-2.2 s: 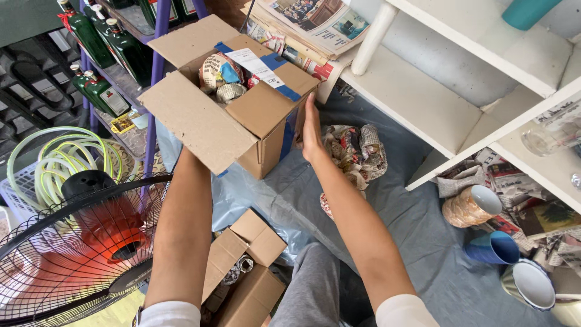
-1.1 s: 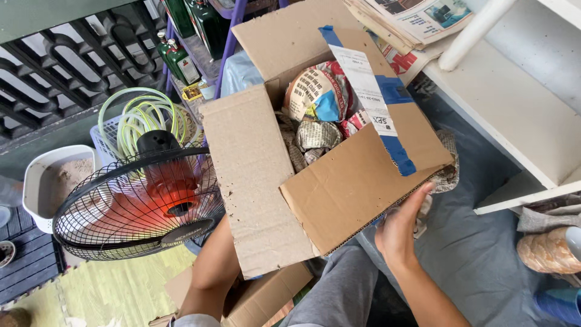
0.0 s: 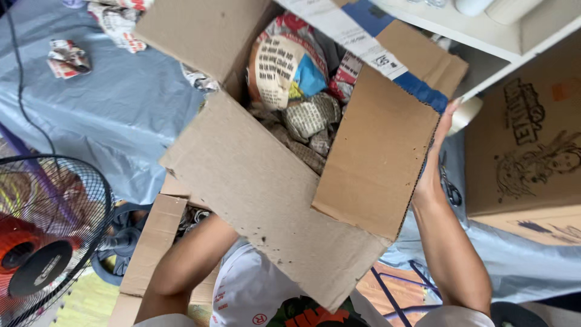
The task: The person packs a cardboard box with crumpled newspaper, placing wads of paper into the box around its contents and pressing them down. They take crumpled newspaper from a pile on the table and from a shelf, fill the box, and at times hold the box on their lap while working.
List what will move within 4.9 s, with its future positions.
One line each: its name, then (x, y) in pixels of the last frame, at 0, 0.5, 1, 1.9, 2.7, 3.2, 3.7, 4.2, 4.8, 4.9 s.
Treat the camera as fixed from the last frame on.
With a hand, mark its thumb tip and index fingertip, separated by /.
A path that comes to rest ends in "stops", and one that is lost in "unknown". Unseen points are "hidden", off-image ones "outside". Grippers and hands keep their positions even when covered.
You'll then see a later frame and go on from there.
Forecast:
cardboard box with blue tape: (304, 136) (319, 160) (343, 162) (355, 158) (363, 149) stops
newspaper wad with blue patch: (286, 64) (286, 64) (286, 64) (326, 130) (333, 114) (332, 90) (284, 60) (166, 40) (179, 94) (180, 96)
small beige newspaper wad: (310, 116) (310, 116) (310, 116) (310, 116) (310, 116) (333, 147) (332, 110) (271, 35) (185, 50) (175, 60)
left hand: (262, 152)/(286, 154) (292, 187)/(311, 190) (281, 179)/(284, 165) (307, 157)/(348, 110) (330, 132)/(334, 99) (329, 77)/(340, 47) (268, 46)/(275, 26) (145, 41)/(154, 31) (162, 84)/(158, 87) (162, 87)/(161, 92)
right hand: (451, 108)/(418, 86) (434, 129)/(403, 120) (515, 139)/(475, 126) (461, 192)/(474, 170) (355, 168)/(361, 138) (329, 169)/(346, 133) (332, 134)/(345, 92) (267, 66)/(278, 10) (192, 68)/(178, 24) (184, 74)/(165, 27)

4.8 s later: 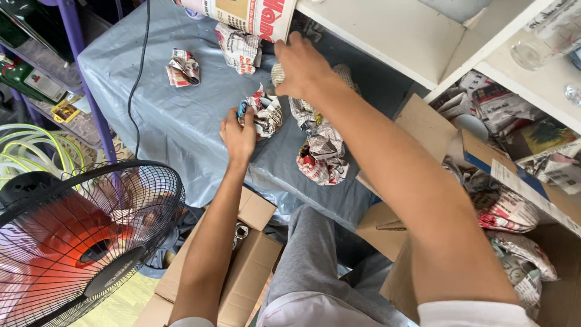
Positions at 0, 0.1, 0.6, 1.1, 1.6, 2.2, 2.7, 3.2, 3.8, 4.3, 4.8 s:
small beige newspaper wad: (280, 74) (266, 81) (267, 93) (282, 88) stops
gray and pink newspaper wad: hidden hidden hidden hidden (426, 174) (417, 170) (461, 157) (314, 83) (279, 134) (283, 137) (286, 141)
red and white newspaper wad: (507, 213) (507, 213) (507, 213) (507, 213) (507, 213) (457, 186) (523, 176) (391, 87) (275, 60) (255, 85) (249, 95)
left hand: (251, 102)/(244, 103) (250, 105)/(244, 108) (242, 104)/(236, 107) (239, 102)/(234, 97) (409, 204)/(419, 196) (391, 172)/(429, 154) (428, 172)/(472, 129) (309, 92)/(312, 59) (279, 133)/(266, 123) (284, 130)/(270, 136) (271, 133)/(255, 134)
right hand: (283, 94)/(283, 51) (271, 97)/(268, 50) (277, 106)/(259, 84) (321, 123)/(324, 110) (462, 222)/(458, 209) (444, 202)/(456, 180) (485, 200)/(531, 190) (377, 112)/(419, 103) (269, 76)/(296, 65) (250, 100)/(275, 88) (238, 107)/(259, 93)

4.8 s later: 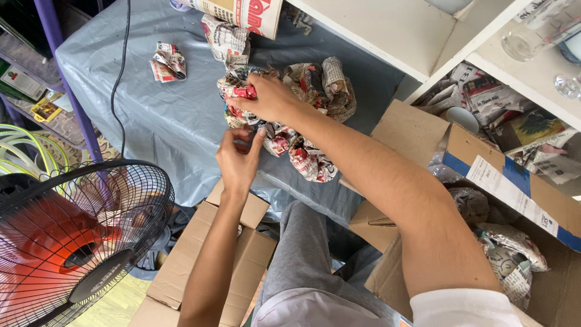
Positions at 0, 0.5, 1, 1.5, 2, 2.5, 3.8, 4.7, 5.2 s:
small brownish newspaper wad: hidden hidden (444, 241) (439, 241) (460, 221) (356, 92) (271, 91) (322, 119) (322, 119)
white newspaper wad: hidden hidden hidden (489, 226) (538, 231) (474, 128) (300, 101) stops
large newspaper-wrapped bundle: (508, 277) (508, 277) (508, 277) (508, 277) (508, 277) (508, 277) (508, 277) (479, 272) (471, 264)
left hand: (263, 131)/(247, 133) (298, 152)/(295, 148) (420, 236)/(424, 224) (397, 229)/(436, 254) (452, 234)/(462, 231) (346, 108)/(352, 71) (286, 117)/(279, 91) (438, 159)/(456, 159) (452, 256)/(471, 253)
right hand: (228, 104)/(250, 89) (320, 133)/(336, 136) (462, 248)/(444, 227) (481, 243)/(463, 210) (525, 223)/(518, 183) (452, 108)/(457, 79) unknown

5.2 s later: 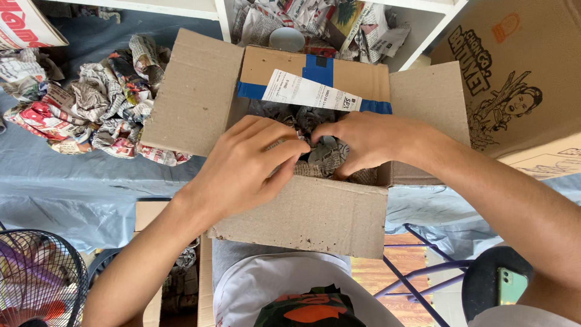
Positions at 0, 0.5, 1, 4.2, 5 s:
large newspaper-wrapped bundle: (336, 159) (353, 151) (325, 107) outside outside
left hand: (291, 161)/(301, 150) (324, 173)/(319, 126) (335, 165)/(308, 52) outside outside
right hand: (345, 177)/(320, 142) (348, 148)/(343, 132) (338, 87)/(322, 82) (218, 21)/outside outside

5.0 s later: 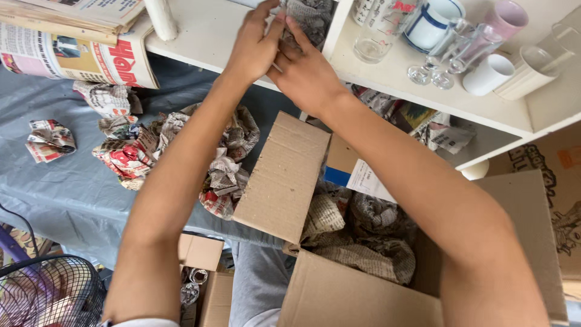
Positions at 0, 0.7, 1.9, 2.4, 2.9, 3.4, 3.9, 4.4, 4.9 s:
large newspaper-wrapped bundle: (304, 20) (300, 26) (300, 26) (300, 26) (300, 26) (300, 26) (300, 26) (300, 26) (309, 7)
round newspaper-wrapped bundle: hidden (337, 190) (258, 54) (258, 30) outside (264, 4) outside hidden hidden
gray newspaper-wrapped cup: hidden hidden hidden hidden hidden (436, 234) (269, 38) (244, 16) (252, 11)
left hand: (286, 12)/outside (326, 226)/(328, 195) (283, 78)/(238, 29) (271, 52)/(235, 10) (261, 18)/outside (274, 31)/outside (261, 27)/outside (262, 45)/outside (270, 25)/(226, 4)
right hand: (293, 76)/(274, 58) (364, 210)/(362, 208) (376, 238)/(368, 222) (402, 266)/(361, 228) (413, 275)/(372, 236) (456, 253)/(411, 194) (278, 60)/outside (237, 29)/outside (292, 48)/(294, 33)

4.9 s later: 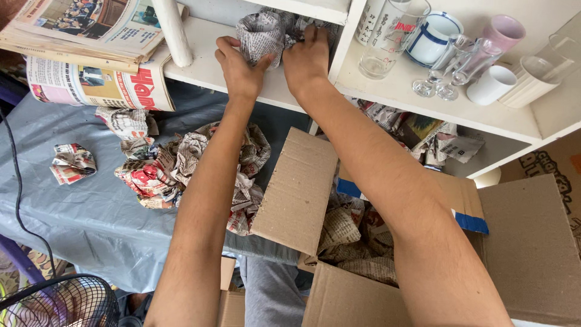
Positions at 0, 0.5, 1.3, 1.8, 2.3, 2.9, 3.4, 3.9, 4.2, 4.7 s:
large newspaper-wrapped bundle: (313, 32) (306, 59) stops
gray newspaper-wrapped cup: (261, 38) (263, 52) stops
yellowed newspaper wad: (339, 229) (339, 229) (338, 223) (337, 220) (278, 90) (250, 79) (284, 27) (300, 49) hidden hidden
black-print newspaper bundle: hidden hidden hidden hidden hidden (338, 226) (342, 219) (344, 220) (348, 217) (371, 223)
left hand: (277, 49)/(236, 33) (298, 97)/(287, 93) (323, 233)/(330, 207) (327, 203)/(354, 172) (268, 80)/(255, 67) (246, 69)/(233, 54) (287, 25)/(275, 19) (312, 46)/(298, 23) (341, 212)/(342, 209) (352, 216)/(381, 203)
right hand: (298, 69)/(299, 56) (349, 205)/(369, 210) (332, 215)/(331, 213) (340, 206)/(341, 211) (322, 203)/(325, 206) (331, 218)/(334, 212) (337, 219)/(344, 203) (343, 230)/(351, 191) (354, 237)/(373, 217) (376, 245)/(399, 230)

